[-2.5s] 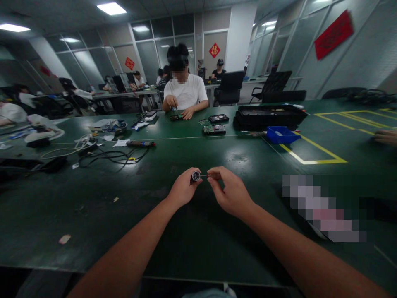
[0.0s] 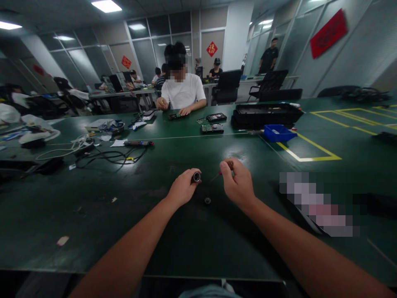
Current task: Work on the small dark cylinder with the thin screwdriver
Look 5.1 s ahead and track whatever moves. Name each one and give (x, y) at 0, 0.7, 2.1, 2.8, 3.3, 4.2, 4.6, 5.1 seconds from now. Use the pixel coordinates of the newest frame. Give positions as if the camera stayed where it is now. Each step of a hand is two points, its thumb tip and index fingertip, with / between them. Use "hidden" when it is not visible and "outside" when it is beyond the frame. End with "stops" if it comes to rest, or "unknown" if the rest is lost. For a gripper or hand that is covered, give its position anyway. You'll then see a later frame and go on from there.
thin red-handled screwdriver: (219, 175) hidden hidden (215, 170) (212, 172) (213, 170) (210, 173) (212, 176)
small round insert cap: (208, 200) (208, 197) hidden (196, 175) stops
left hand: (199, 181)/(202, 174) (199, 181)/(202, 174) (206, 186)/(211, 180) (200, 180)/(201, 172) stops
right hand: (223, 162)/(221, 167) (211, 203)/(209, 200) (205, 179)/(208, 176) (214, 172)/(211, 170) (217, 171)/(214, 166) (216, 167)/(215, 166) (212, 170)/(220, 178) (207, 176)/(218, 182)

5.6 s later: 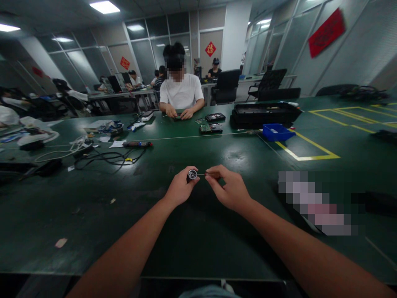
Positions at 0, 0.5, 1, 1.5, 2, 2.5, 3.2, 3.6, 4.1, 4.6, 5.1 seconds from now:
right hand: (208, 178)/(206, 174) (213, 172)/(206, 165) (211, 174)/(207, 162) (212, 172)/(207, 168) (220, 160)/(217, 165) (216, 164)/(213, 166) (212, 171)/(210, 168) (222, 159)/(220, 164) (217, 164)/(215, 165) (216, 163)/(215, 166) (209, 170)/(212, 173)

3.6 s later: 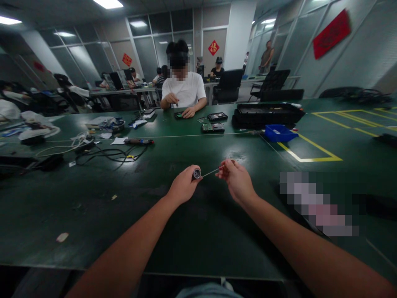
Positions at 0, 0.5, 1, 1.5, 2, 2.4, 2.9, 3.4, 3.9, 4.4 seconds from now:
thin red-handled screwdriver: (216, 171) (214, 169) (213, 169) (210, 172) (212, 168) (216, 167) (215, 172) (227, 165) hidden hidden
small round insert cap: (197, 174) (196, 174) (195, 174) (195, 175) (194, 172) (197, 174) (200, 179) (212, 186) (211, 183) (209, 180)
right hand: (225, 158)/(222, 164) (220, 163)/(217, 164) (219, 163)/(217, 165) (212, 169)/(215, 173) (220, 162)/(217, 164) (225, 159)/(222, 163) (219, 164)/(217, 168) (219, 164)/(221, 171) (215, 183)/(218, 185) (210, 181)/(207, 179)

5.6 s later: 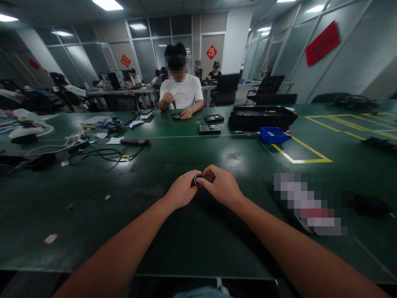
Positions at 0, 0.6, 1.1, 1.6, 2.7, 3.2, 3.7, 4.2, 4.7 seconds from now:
small dark cylinder with silver rim: (195, 180) (190, 174) (190, 174) (189, 174) (190, 175) (191, 176) stops
small round insert cap: hidden (191, 174) (192, 173) (190, 174) (191, 174) (193, 175) (194, 177) (195, 180) (200, 189)
left hand: (199, 183)/(205, 180) (196, 178)/(196, 174) (197, 178)/(196, 173) (196, 177)/(195, 173) (196, 178)/(196, 173) (197, 180)/(197, 176) stops
right hand: (199, 178)/(203, 177) (217, 164)/(214, 161) (210, 166)/(210, 166) (204, 173)/(210, 175) (217, 159)/(213, 163) (216, 162)/(212, 164) (209, 168)/(208, 169) stops

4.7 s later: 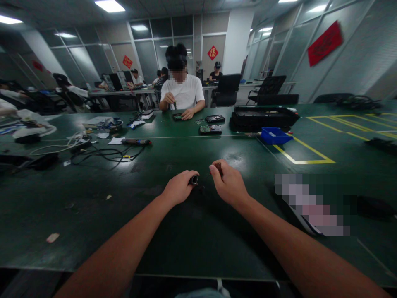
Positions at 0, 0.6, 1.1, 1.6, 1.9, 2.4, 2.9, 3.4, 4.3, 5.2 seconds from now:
thin red-handled screwdriver: (218, 166) hidden hidden hidden hidden hidden (213, 173) (212, 169) (208, 172) (213, 167)
small round insert cap: (201, 190) (202, 187) (200, 181) (199, 179) (199, 178) (198, 176) (197, 175) stops
right hand: (211, 166)/(211, 169) (204, 182)/(207, 186) (202, 183)/(199, 183) (201, 178)/(197, 177) (202, 177)/(201, 172) (209, 173)/(205, 170) (216, 165)/(214, 161) (217, 165)/(215, 161) (209, 168)/(219, 174) (222, 158)/(216, 162)

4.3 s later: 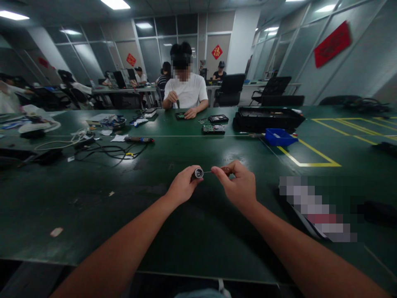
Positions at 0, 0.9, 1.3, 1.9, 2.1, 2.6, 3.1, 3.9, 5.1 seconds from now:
thin red-handled screwdriver: (212, 171) (217, 167) (218, 167) (214, 171) (211, 172) (213, 172) (220, 167) (211, 172) (219, 168)
right hand: (214, 168)/(223, 175) (227, 158)/(221, 162) (228, 159)/(222, 162) (216, 164)/(219, 171) (212, 168)/(220, 175) (217, 168)/(215, 166) (230, 156)/(225, 162) (212, 168)/(220, 176) (228, 157)/(223, 162)

